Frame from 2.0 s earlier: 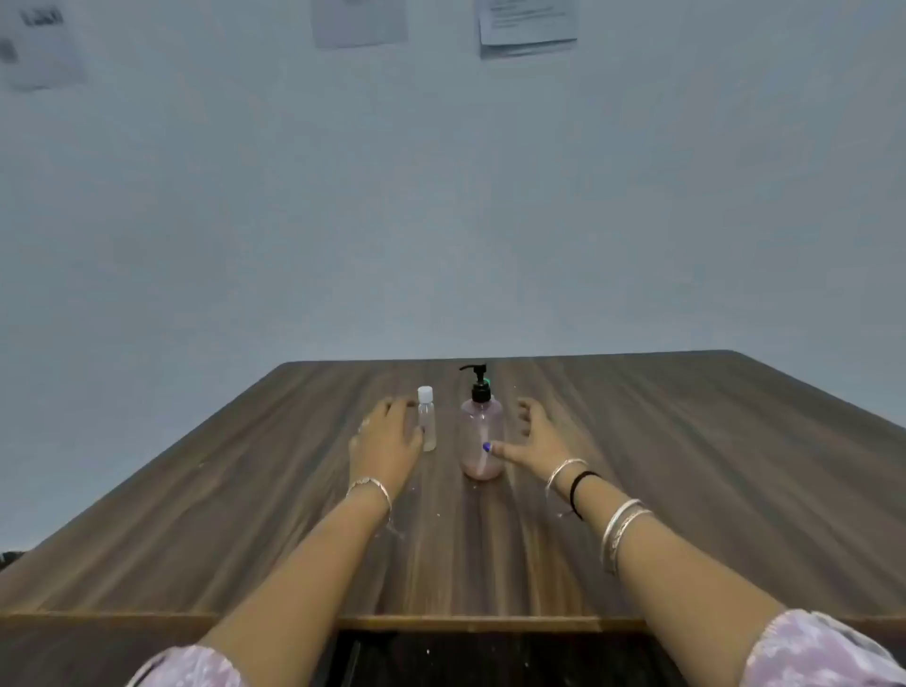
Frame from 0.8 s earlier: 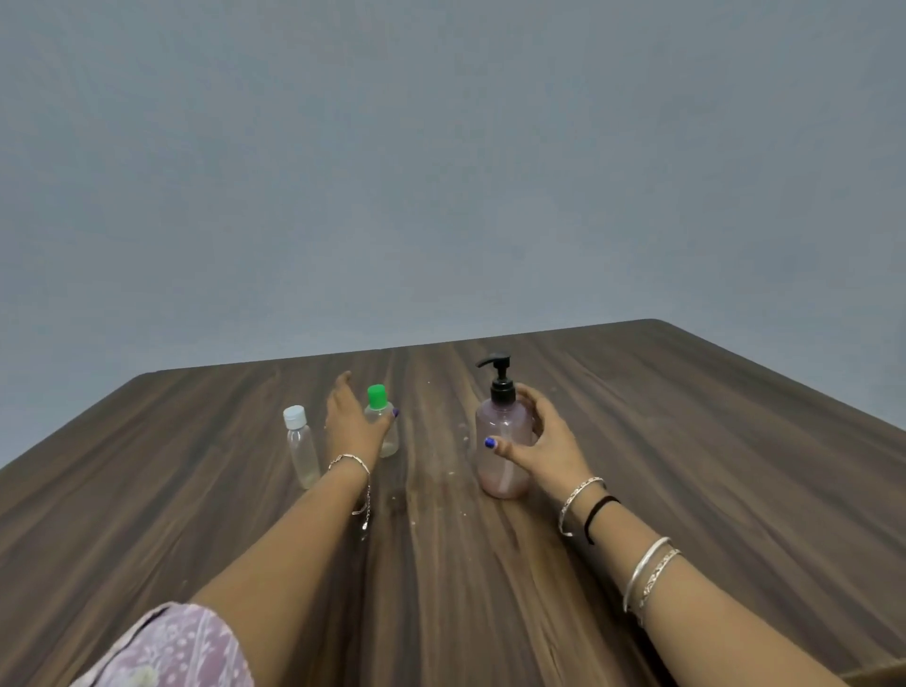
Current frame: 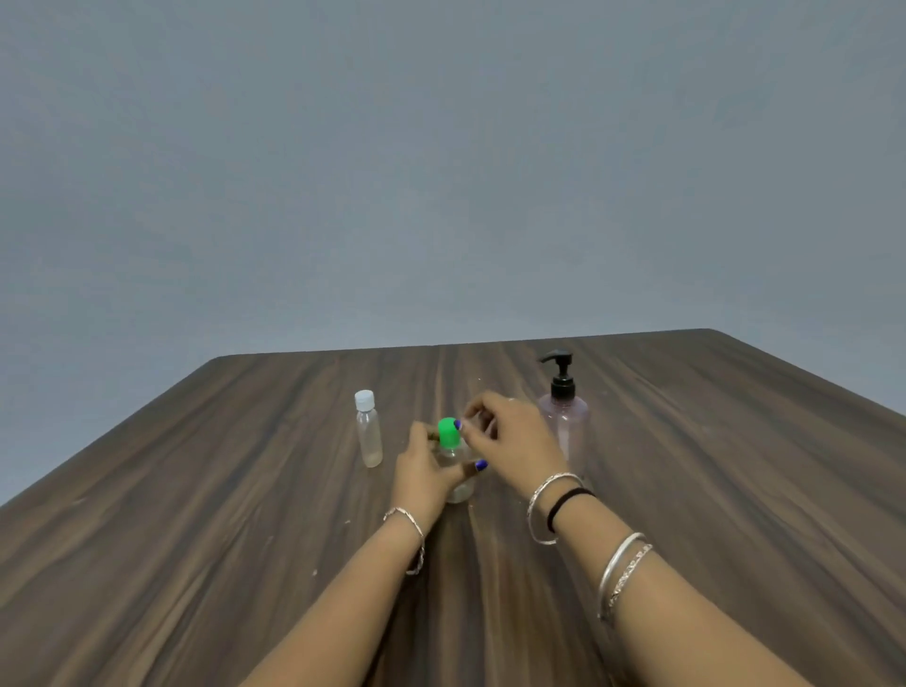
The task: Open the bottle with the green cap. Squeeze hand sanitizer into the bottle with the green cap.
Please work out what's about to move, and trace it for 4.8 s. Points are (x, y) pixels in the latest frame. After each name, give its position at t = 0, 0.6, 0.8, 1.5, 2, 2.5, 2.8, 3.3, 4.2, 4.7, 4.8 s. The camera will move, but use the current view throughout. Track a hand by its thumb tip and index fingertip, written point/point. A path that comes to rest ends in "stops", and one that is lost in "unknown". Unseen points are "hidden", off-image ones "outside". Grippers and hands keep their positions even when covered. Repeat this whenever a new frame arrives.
green bottle cap: (449, 432) (441, 436) (444, 439) (453, 437) (457, 432) (466, 419) (495, 421) (568, 476) (495, 487) stops
wide clear plastic bottle: (456, 473) (449, 480) (453, 483) (455, 481) (454, 482) (457, 482) (455, 478) (457, 479) (448, 472) (448, 459) (455, 451)
pink pump bottle with black nozzle: (563, 425) (563, 425) (563, 425) (563, 425) (563, 425) (563, 425) (563, 425) (563, 425) (563, 425) (543, 439) (534, 444)
left hand: (480, 461)/(444, 441) (463, 470)/(449, 448) (468, 479)/(448, 434) (475, 480)/(445, 421) (467, 477)/(447, 428) (465, 479)/(448, 425) (463, 476)/(446, 423) (464, 476)/(444, 419) (458, 471)/(436, 419) (463, 454)/(449, 411) (473, 443)/(457, 401)
right hand: (458, 423)/(464, 417) (431, 445)/(432, 432) (458, 438)/(447, 409) (450, 436)/(444, 410) (452, 436)/(444, 409) (460, 425)/(460, 397) (483, 426)/(474, 404) (555, 480)/(536, 471) (565, 392)/(598, 377) (512, 420)/(556, 339) (506, 425)/(541, 346)

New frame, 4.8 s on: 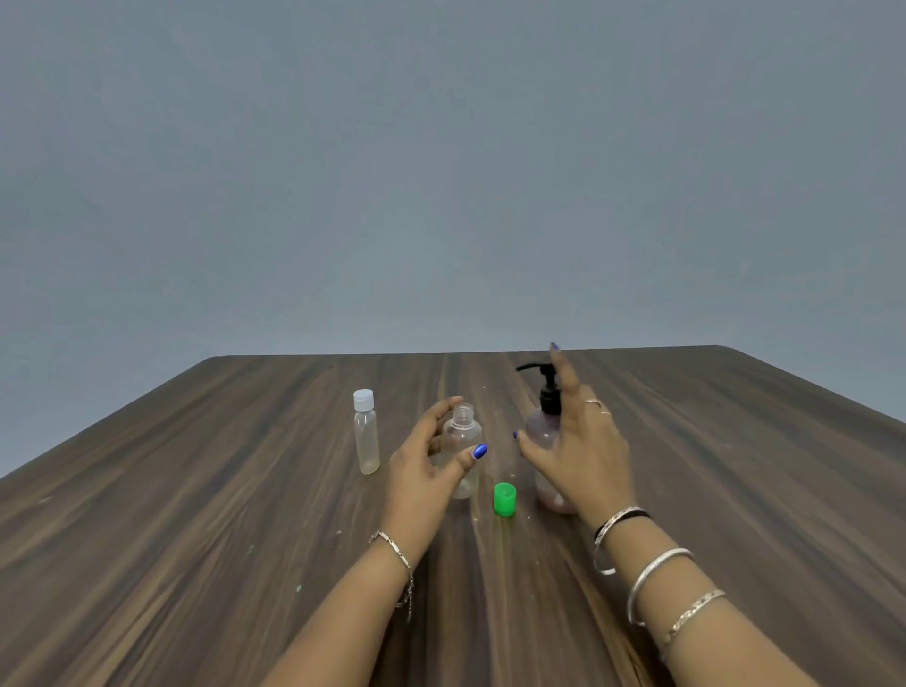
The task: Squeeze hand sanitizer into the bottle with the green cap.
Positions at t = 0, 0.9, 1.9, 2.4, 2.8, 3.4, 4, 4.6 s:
wide clear plastic bottle: (463, 456) (490, 416) stops
left hand: (484, 447)/(468, 399) (516, 424)/(497, 382) stops
right hand: (519, 429)/(561, 341) (510, 431)/(530, 354) (523, 429)/(541, 344) (517, 433)/(529, 374) (523, 430)/(540, 346) (521, 431)/(532, 362) (523, 431)/(535, 361) (522, 434)/(540, 368)

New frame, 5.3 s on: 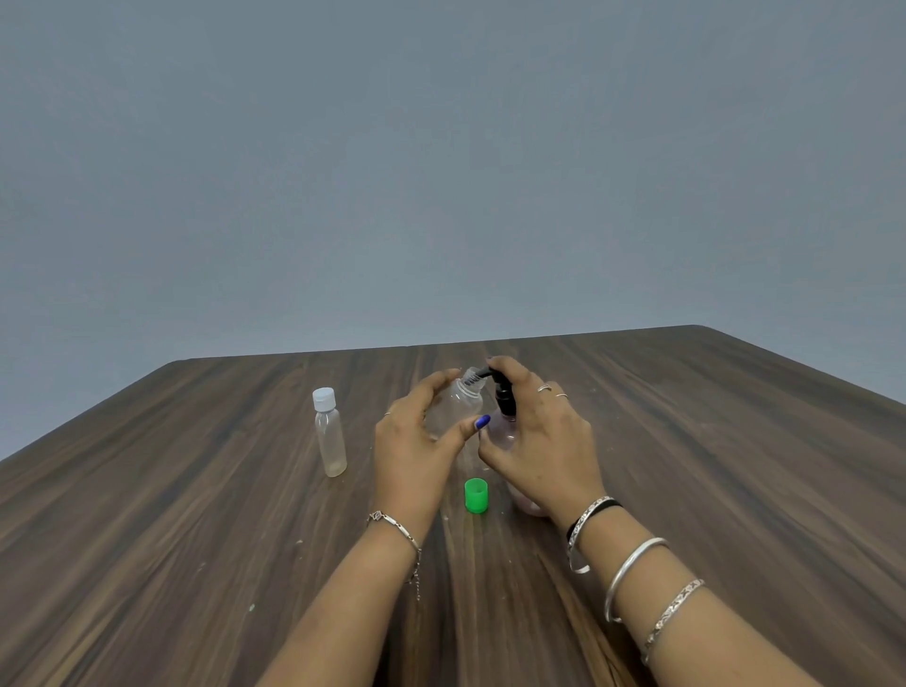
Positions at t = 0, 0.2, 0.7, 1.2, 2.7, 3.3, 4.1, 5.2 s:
wide clear plastic bottle: (454, 408) (452, 406) (453, 408) (451, 407) (468, 402) (472, 402) (461, 400) (465, 399)
pink pump bottle with black nozzle: (514, 448) (514, 448) (516, 447) (512, 449) (527, 444) stops
left hand: (486, 419)/(463, 370) (482, 417)/(460, 368) (483, 418)/(461, 369) (483, 418)/(461, 371) (487, 435)/(459, 396) (486, 441)/(461, 408) (472, 431)/(448, 395) (473, 432)/(451, 394)
right hand: (485, 428)/(489, 360) (485, 425)/(492, 339) (488, 421)/(497, 349) (486, 423)/(488, 352) (497, 420)/(512, 329) (500, 418)/(519, 334) (501, 419)/(516, 352) (502, 418)/(519, 350)

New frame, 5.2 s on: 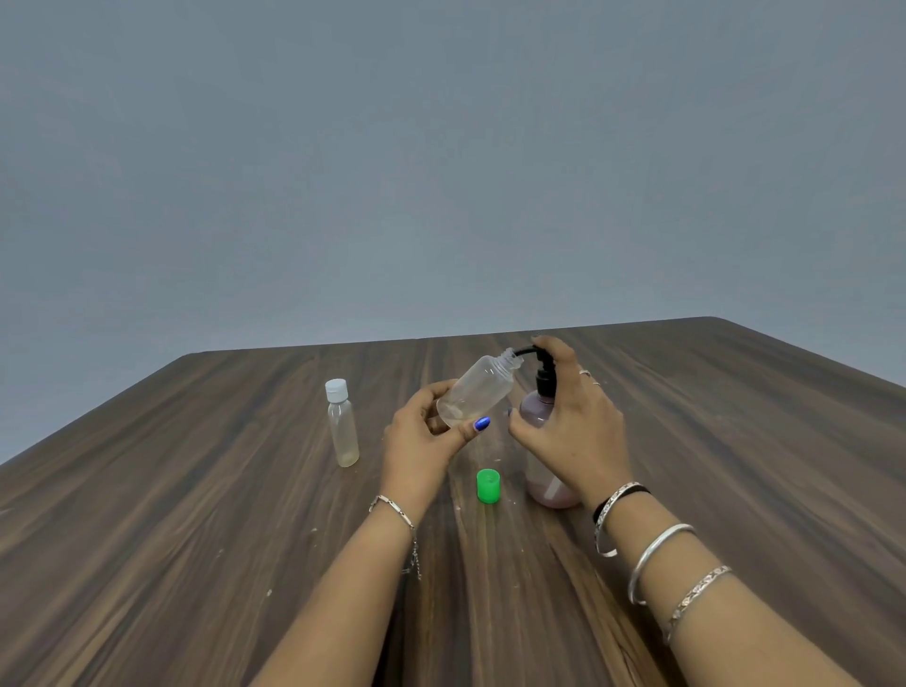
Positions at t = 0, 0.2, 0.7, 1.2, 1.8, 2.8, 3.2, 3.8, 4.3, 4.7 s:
right hand: (515, 409)/(532, 341) (516, 410)/(537, 353) (519, 406)/(545, 348) (517, 405)/(550, 325) (523, 396)/(540, 344) (528, 395)/(550, 329) (532, 392)/(542, 347) (530, 394)/(544, 343) (530, 396)/(547, 331) (532, 394)/(542, 343)

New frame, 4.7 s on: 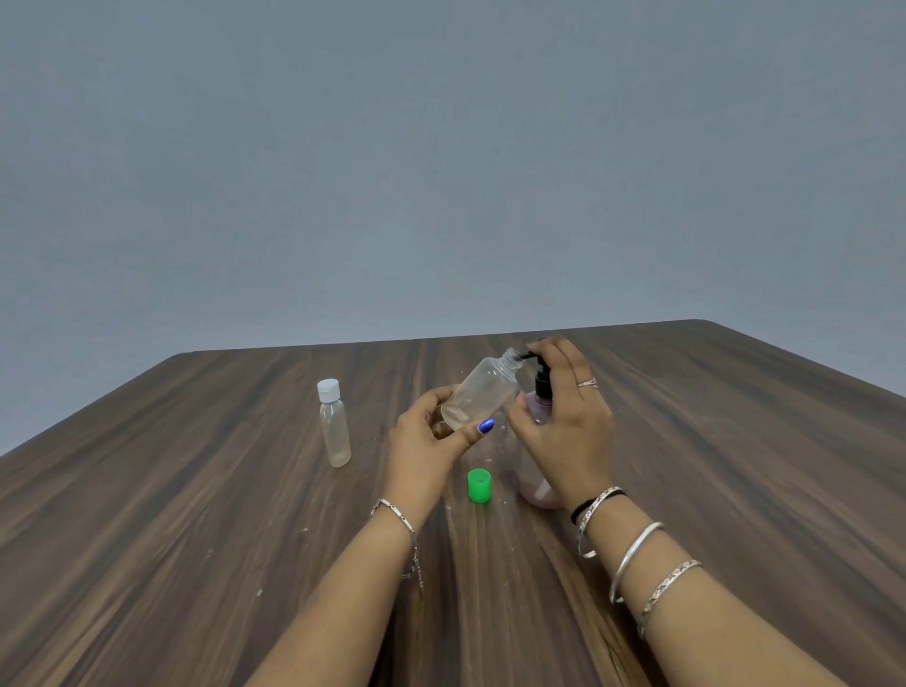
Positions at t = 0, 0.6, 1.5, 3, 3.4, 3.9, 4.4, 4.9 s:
right hand: (522, 394)/(532, 344) (522, 395)/(537, 334) (523, 394)/(535, 339) (563, 362)/(540, 336) (561, 373)/(536, 348) stops

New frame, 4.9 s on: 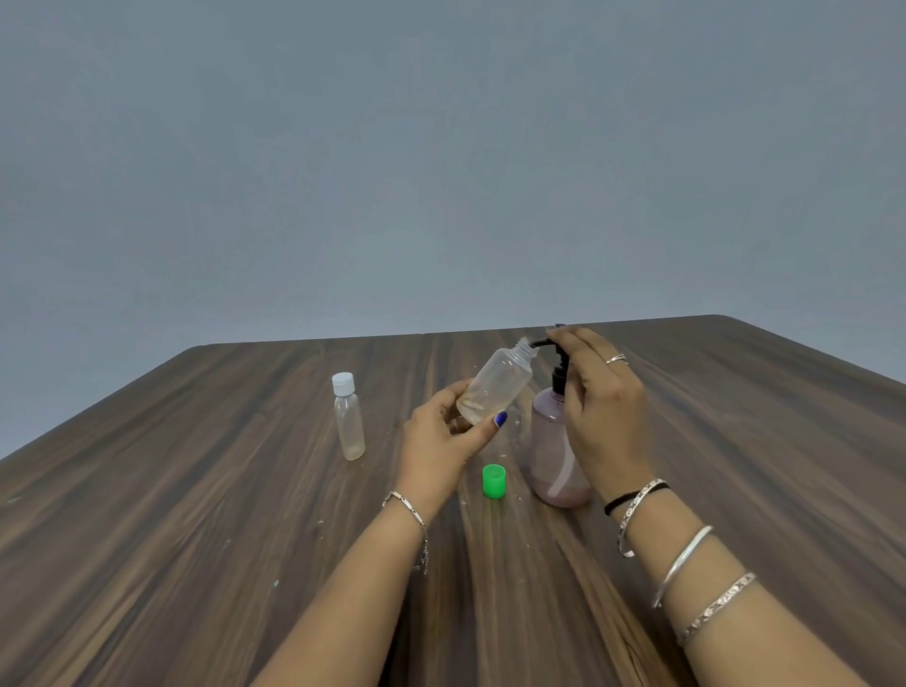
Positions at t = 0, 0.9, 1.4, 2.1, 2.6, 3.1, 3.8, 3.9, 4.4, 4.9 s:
right hand: (580, 366)/(555, 330) (578, 377)/(553, 343) (576, 368)/(554, 334) (577, 371)/(555, 335) (571, 374)/(553, 345) (567, 367)/(552, 335) (561, 368)/(553, 331) (563, 371)/(553, 330) stops

